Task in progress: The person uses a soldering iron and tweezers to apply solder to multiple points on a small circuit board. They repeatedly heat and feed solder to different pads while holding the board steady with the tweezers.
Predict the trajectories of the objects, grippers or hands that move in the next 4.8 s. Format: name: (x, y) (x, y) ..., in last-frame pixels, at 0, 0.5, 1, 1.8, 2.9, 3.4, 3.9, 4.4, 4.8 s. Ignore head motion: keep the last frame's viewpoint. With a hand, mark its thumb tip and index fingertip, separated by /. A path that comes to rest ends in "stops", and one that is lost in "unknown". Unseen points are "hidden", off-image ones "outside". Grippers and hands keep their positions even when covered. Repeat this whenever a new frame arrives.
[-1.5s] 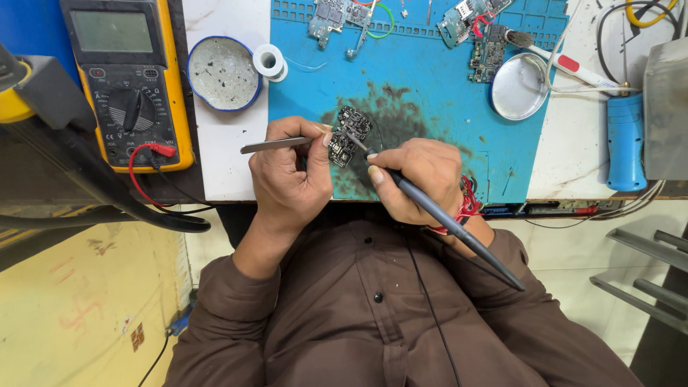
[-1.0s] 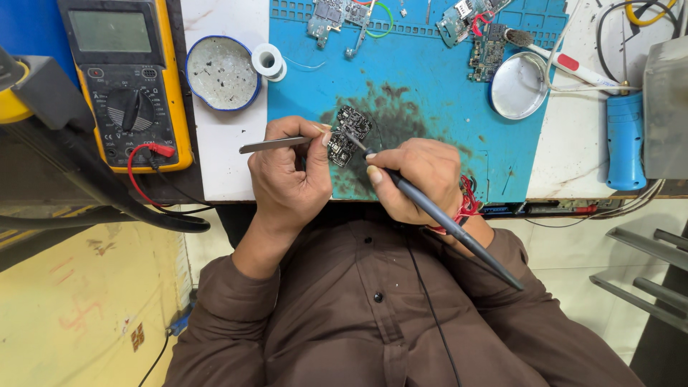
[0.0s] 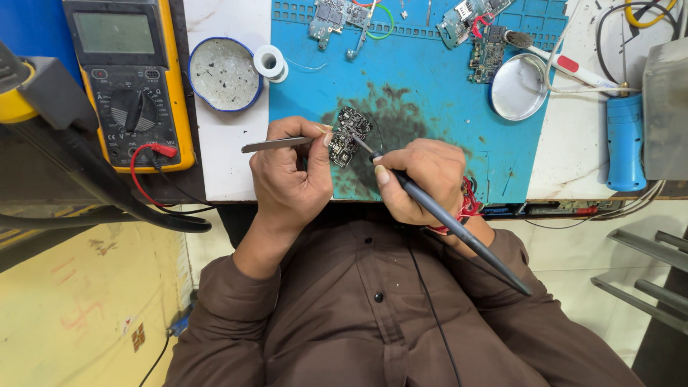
dark grey soldering iron: (440, 214) (386, 172) (393, 169) (441, 202) (437, 204) (420, 182) (450, 197) stops
right hand: (381, 167)/(384, 162) (350, 164)/(362, 121) (370, 156)/(381, 116) (385, 160)/(392, 156) (385, 163)/(392, 157) (389, 147)/(403, 134) (389, 151)/(397, 154) stops

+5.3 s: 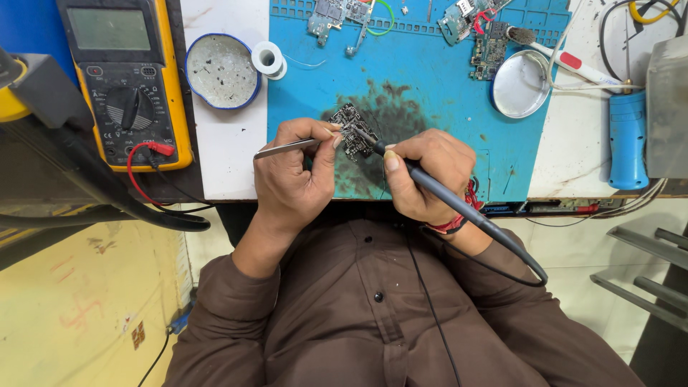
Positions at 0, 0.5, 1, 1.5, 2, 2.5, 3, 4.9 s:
metal tweezers: (295, 145) (295, 145) (296, 144) (295, 145) (294, 146) (294, 146) (294, 144) (295, 210)
left hand: (336, 134)/(324, 132) (335, 133)/(323, 132) (336, 133)/(323, 131) (336, 133)/(324, 132) (336, 134)/(324, 132) (335, 133)/(323, 132) (335, 134)/(322, 130) (332, 204)/(323, 196)
right hand: (389, 150)/(398, 155) (388, 151)/(397, 156) (387, 152)/(395, 155) (390, 149)/(397, 153) (390, 150)/(399, 154) (391, 151)/(401, 157) (392, 150)/(401, 154) outside

